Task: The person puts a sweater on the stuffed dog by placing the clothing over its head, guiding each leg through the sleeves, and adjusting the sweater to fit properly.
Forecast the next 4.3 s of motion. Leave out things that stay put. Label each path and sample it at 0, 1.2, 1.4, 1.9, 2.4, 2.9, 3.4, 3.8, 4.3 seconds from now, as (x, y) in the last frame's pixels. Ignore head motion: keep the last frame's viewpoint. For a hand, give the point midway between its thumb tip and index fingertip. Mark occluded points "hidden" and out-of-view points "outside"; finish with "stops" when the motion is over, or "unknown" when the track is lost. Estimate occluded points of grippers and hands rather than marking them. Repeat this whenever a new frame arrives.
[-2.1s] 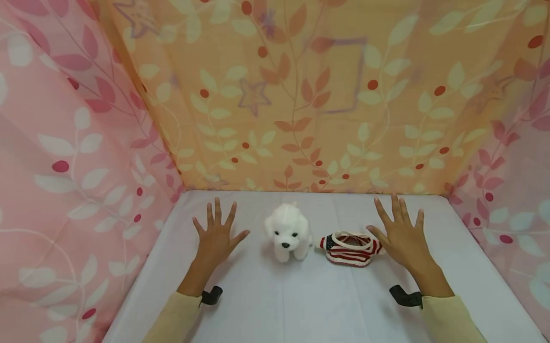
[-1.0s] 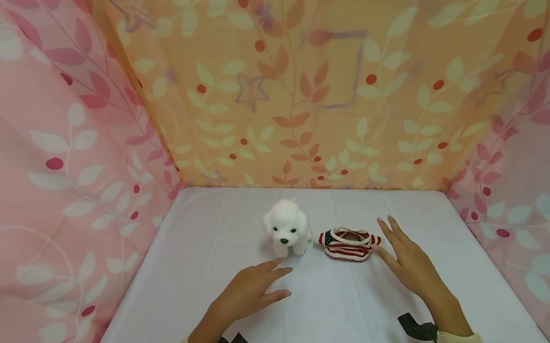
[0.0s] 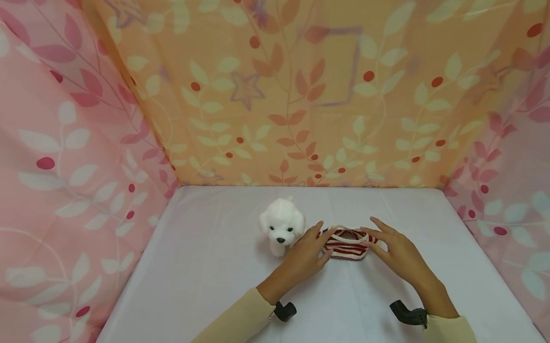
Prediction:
red and white striped sweater: (347, 244) (349, 242) (355, 239) (356, 228) (325, 217) (292, 205) (279, 205) (278, 205) (279, 199)
left hand: (333, 241) (328, 238) (334, 234) (336, 219) (303, 205) (272, 194) (260, 194) stops
right hand: (365, 239) (369, 237) (377, 231) (382, 219) (352, 209) (315, 198) (299, 197) (294, 196) (293, 198)

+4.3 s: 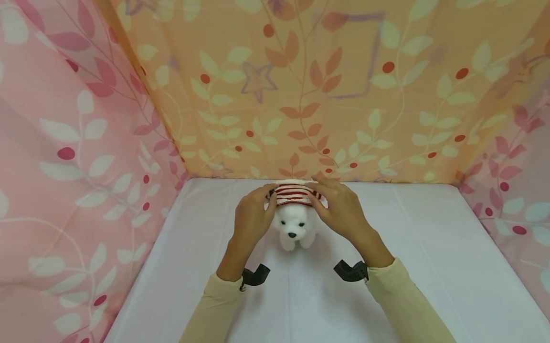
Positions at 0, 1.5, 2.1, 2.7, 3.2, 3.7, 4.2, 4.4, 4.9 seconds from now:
red and white striped sweater: (294, 193) (294, 215) (294, 215) (294, 214) (295, 213) (295, 213) (294, 209) (294, 213) (295, 216)
left hand: (276, 192) (277, 233) (271, 226) (267, 219) (270, 214) (271, 212) (266, 214) (266, 218) (272, 217)
right hand: (308, 193) (307, 235) (308, 235) (319, 220) (313, 218) (314, 218) (321, 215) (322, 217) (318, 220)

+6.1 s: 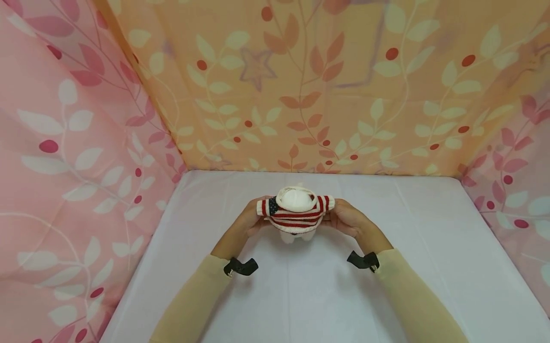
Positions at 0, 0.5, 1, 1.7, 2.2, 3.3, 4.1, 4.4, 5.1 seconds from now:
red and white striped sweater: (296, 215) (297, 216) (295, 214) (295, 217) (296, 225) (296, 223) (296, 228) (298, 232) (298, 237)
left hand: (276, 201) (275, 208) (269, 226) (281, 229) (277, 240) (277, 197) (289, 207) (292, 209) (293, 215)
right hand: (315, 207) (317, 213) (319, 226) (304, 233) (306, 243) (317, 219) (304, 209) (305, 211) (304, 218)

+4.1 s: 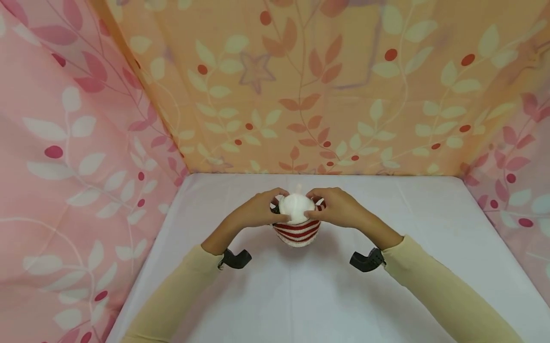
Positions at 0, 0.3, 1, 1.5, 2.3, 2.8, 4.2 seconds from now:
left hand: (289, 208) (293, 210) (294, 216) (294, 213) (287, 213) (283, 213) (264, 218)
right hand: (304, 210) (306, 212) (304, 219) (304, 214) (311, 212) (314, 211) (337, 207)

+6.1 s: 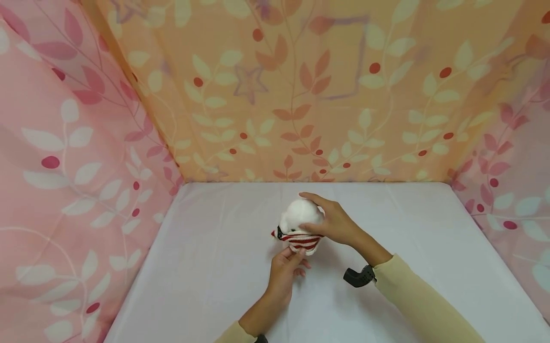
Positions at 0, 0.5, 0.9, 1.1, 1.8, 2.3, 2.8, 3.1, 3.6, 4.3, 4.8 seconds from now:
white stuffed dog: (301, 223) (306, 226) (306, 227) (305, 227) (301, 224) (301, 224) (301, 224) (301, 224) (301, 224) (299, 218) (305, 237)
red and white striped sweater: (300, 242) (308, 249) (308, 256) (306, 255) (303, 250) (302, 248) (300, 242) (299, 240) (299, 240) (299, 231) (304, 229)
left hand: (306, 252) (317, 274) (313, 286) (309, 282) (271, 237) (276, 232) (267, 225) (274, 230) (286, 226) (288, 224) (294, 234)
right hand: (299, 212) (306, 212) (305, 210) (304, 210) (328, 201) (325, 222) (332, 220) (327, 219) (313, 224) (309, 219) (316, 231)

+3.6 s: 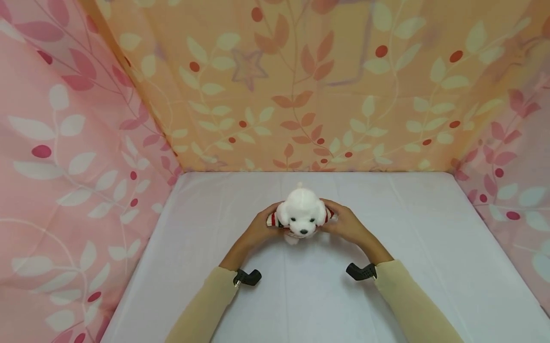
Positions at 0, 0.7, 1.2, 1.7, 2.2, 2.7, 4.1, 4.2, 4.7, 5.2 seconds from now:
white stuffed dog: (302, 215) (301, 209) (306, 229) (311, 245) (316, 245) (315, 244) (309, 248) stops
red and white striped sweater: (300, 232) (300, 223) (306, 221) (309, 232) (312, 231) (307, 229) (304, 231) stops
left hand: (287, 218) (289, 216) (295, 226) (298, 237) (297, 240) (295, 241) (292, 248) (292, 248) (291, 243) (294, 249)
right hand: (315, 215) (311, 211) (317, 223) (322, 237) (328, 227) (315, 244) (302, 253) (303, 254) (302, 251) (298, 244)

